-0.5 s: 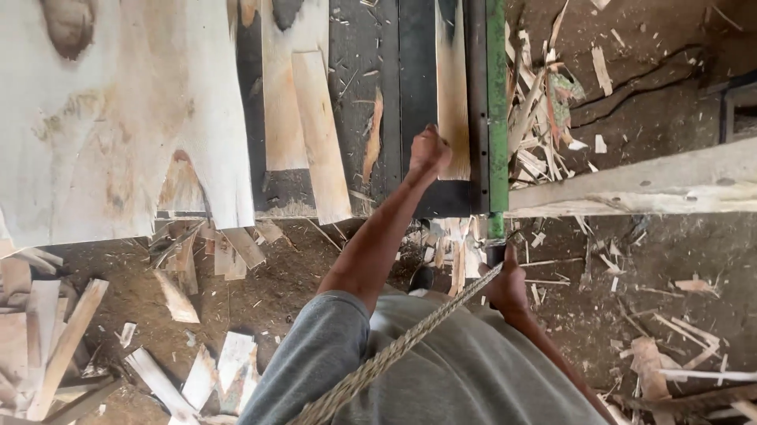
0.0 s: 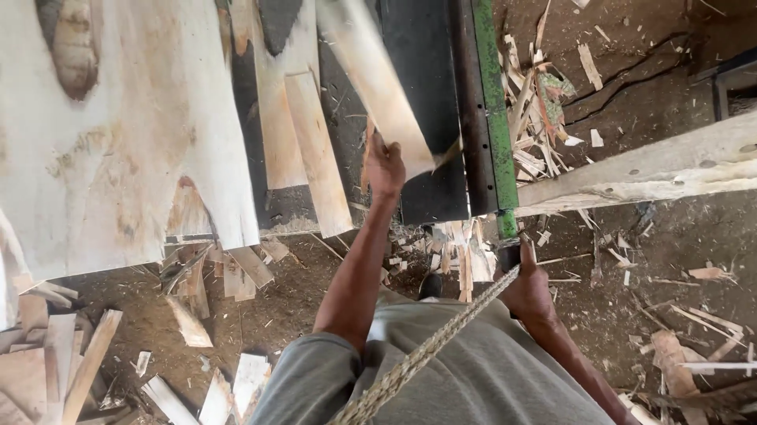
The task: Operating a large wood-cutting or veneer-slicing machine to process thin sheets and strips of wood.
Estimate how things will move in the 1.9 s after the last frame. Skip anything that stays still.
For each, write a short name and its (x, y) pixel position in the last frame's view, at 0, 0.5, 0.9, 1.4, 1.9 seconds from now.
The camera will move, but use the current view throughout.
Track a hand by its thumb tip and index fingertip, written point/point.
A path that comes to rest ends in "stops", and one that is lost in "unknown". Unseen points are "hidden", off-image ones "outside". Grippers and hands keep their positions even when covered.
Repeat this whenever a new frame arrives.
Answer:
narrow pale veneer strip: (376, 83) (409, 148) (430, 136) (408, 136) (409, 135)
green cutter blade lever: (490, 116) (499, 110) (519, 116) (497, 113) (516, 110)
left hand: (393, 144)/(386, 148) (361, 163)/(371, 156) (380, 130)/(392, 124) (377, 139)/(381, 133) (372, 140)/(378, 135)
right hand: (500, 270)/(510, 247) (521, 273)/(528, 234) (553, 275)/(547, 267) (503, 263)/(524, 233) (544, 264)/(553, 255)

